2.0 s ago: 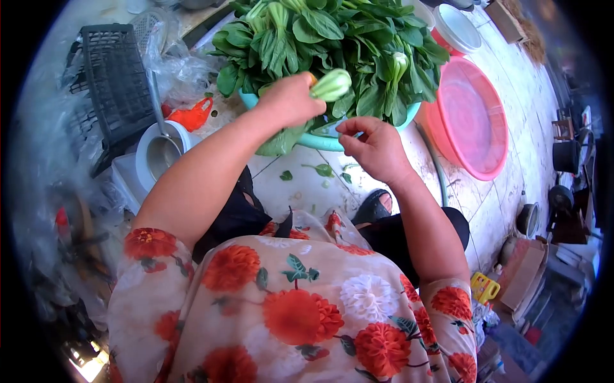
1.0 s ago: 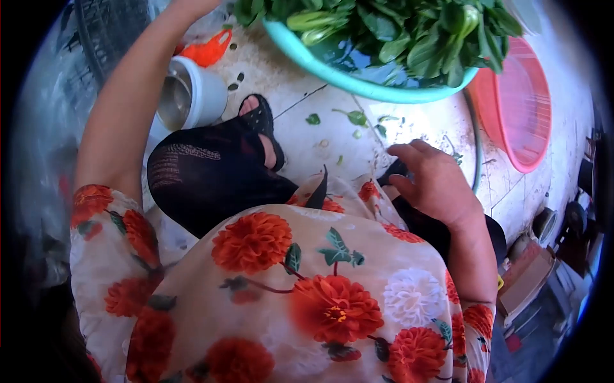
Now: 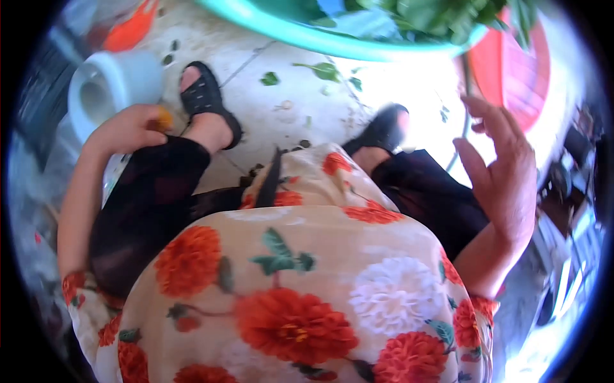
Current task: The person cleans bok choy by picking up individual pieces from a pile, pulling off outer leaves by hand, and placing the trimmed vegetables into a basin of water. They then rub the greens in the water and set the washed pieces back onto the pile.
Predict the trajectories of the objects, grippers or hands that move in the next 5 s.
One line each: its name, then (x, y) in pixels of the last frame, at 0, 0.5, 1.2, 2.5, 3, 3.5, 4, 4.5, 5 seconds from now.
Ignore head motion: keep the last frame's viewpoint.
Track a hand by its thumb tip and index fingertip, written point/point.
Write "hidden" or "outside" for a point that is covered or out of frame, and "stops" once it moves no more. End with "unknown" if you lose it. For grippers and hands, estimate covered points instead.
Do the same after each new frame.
left hand: (159, 141)/(167, 128) (138, 87)/(148, 51) unknown
right hand: (466, 142)/(470, 101) (482, 185)/(496, 156) (418, 130)/(412, 101) (354, 7)/(358, 2) (377, 9)/(378, 6) (373, 15)/(379, 10) (368, 0)/(373, 0) (350, 1)/outside (365, 0)/outside

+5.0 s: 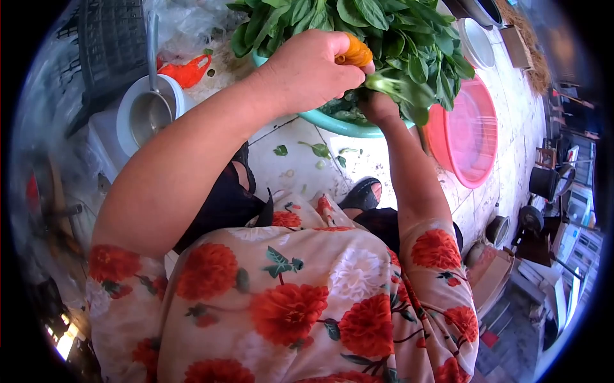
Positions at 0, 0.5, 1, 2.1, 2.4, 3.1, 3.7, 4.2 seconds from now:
bok choy head with loose outer stalks: hidden (350, 104) (397, 82) (385, 92) (375, 94) (387, 110) (379, 100) (361, 97)
left hand: (359, 75)/(363, 68) (356, 77)/(359, 63) (380, 97)/(382, 61) (404, 84)/(407, 78) (401, 102)/(400, 80) (412, 95)/(411, 94) (399, 96)/(401, 92) (376, 102)/(375, 96)
right hand: (358, 100)/(358, 92) (360, 107)/(361, 95) (407, 100)/(408, 70) (421, 65)/(409, 57) (407, 74)/(404, 64) (427, 77)/(410, 57) (415, 92)/(412, 58) (412, 117)/(399, 83)

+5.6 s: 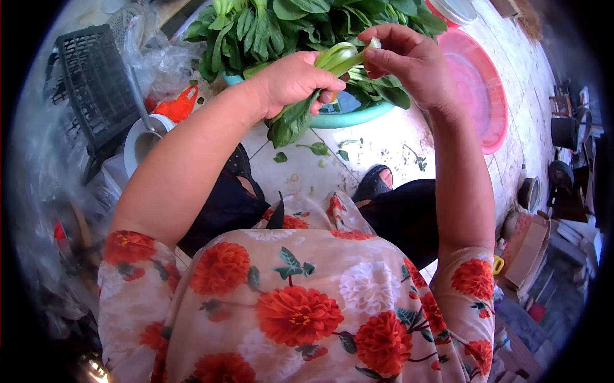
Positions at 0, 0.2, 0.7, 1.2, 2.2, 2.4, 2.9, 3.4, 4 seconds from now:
bok choy head with loose outer stalks: (313, 88) (309, 87) (267, 48) (257, 49) (270, 46) (269, 46) (268, 55) (271, 63) (276, 64)
bok choy head with broad dark leaves: (372, 86) (372, 86) (372, 86) (352, 80) (410, 33) outside outside stops
left hand: (345, 85)/(344, 82) (339, 83)/(338, 81) (291, 34)/(289, 27) (279, 36)/(277, 27) (291, 36)/(285, 19) (293, 37)/(283, 21) (287, 55)/(282, 33) (291, 69)/(288, 43) (295, 70)/(294, 46)
right hand: (368, 49)/(364, 41) (364, 54)/(362, 44) (361, 132)/(356, 117) (358, 91)/(358, 74) (410, 22)/(413, 25) outside (341, 79)/(335, 65) (315, 107)/(314, 103) (336, 109)/(339, 107)

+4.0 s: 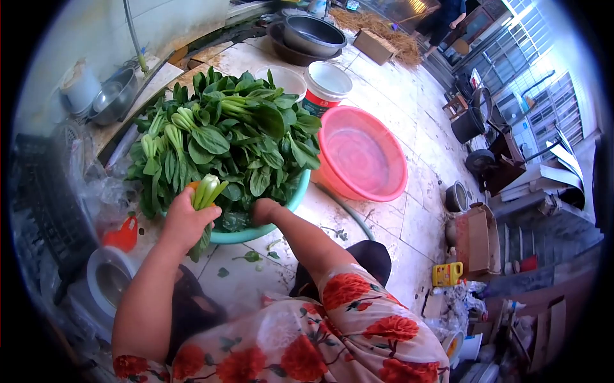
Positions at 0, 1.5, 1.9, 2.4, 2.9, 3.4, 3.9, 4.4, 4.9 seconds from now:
bok choy head with loose outer stalks: (203, 209) (242, 211) (244, 213) (247, 230) (247, 231) (253, 229) (237, 205) stops
left hand: (217, 211)/(211, 192) (258, 204)/(260, 189) (255, 208)/(260, 200) (274, 231)/(269, 223) (271, 233)/(268, 211) (276, 227)/(272, 217) (246, 193)/(253, 198) stops
right hand: (254, 221)/(256, 218) (262, 173)/(257, 171) (257, 179)/(255, 177) (244, 193)/(247, 188) (246, 201)/(248, 197) (250, 190)/(255, 187) (263, 178)/(260, 179) (258, 191)/(259, 186) (263, 185)/(264, 191)

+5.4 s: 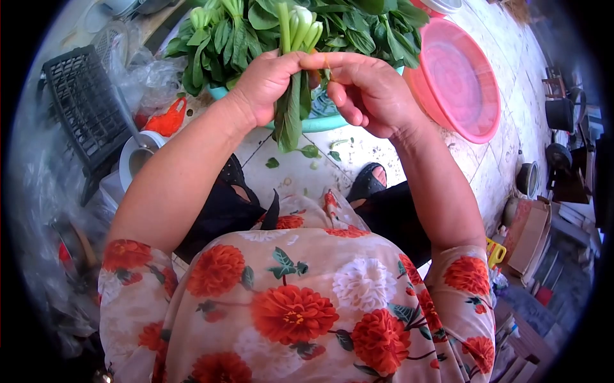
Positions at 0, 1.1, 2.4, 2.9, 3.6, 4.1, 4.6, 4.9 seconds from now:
bok choy head with loose outer stalks: (296, 72) (295, 68) (282, 57) (312, 65) (297, 99) (287, 124) (298, 81) (316, 84)
left hand: (315, 54)/(320, 63) (312, 62)/(308, 57) (303, 43)/(301, 43) (331, 60)/(326, 50) (319, 108)/(303, 95) (317, 111)/(311, 89) (307, 83)/(294, 53) (321, 96)/(308, 58)
right hand: (338, 68)/(313, 65) (313, 96)/(315, 98) (348, 73)/(340, 78) (403, 21)/(334, 35) (329, 93)/(327, 92) (323, 94)/(320, 88) (316, 81)/(319, 90) (317, 75)/(322, 88)

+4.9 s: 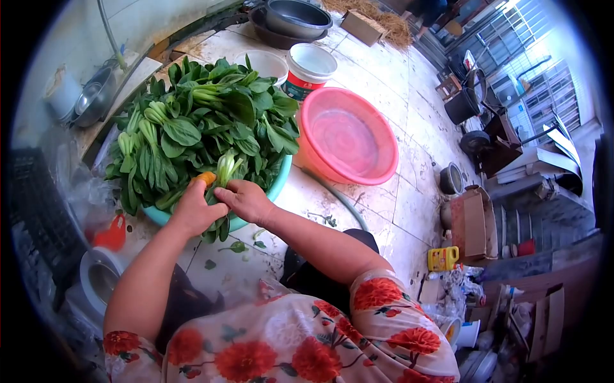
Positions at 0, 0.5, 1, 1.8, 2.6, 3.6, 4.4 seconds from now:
bok choy head with loose outer stalks: (223, 191) (221, 199) (228, 189) (192, 113) (188, 133) stops
right hand: (217, 190)/(225, 197) (214, 200)/(225, 205) (226, 180)/(229, 190) (173, 112)/(188, 115) (241, 207)/(244, 198) (238, 202)/(239, 199) (214, 209)/(217, 198)

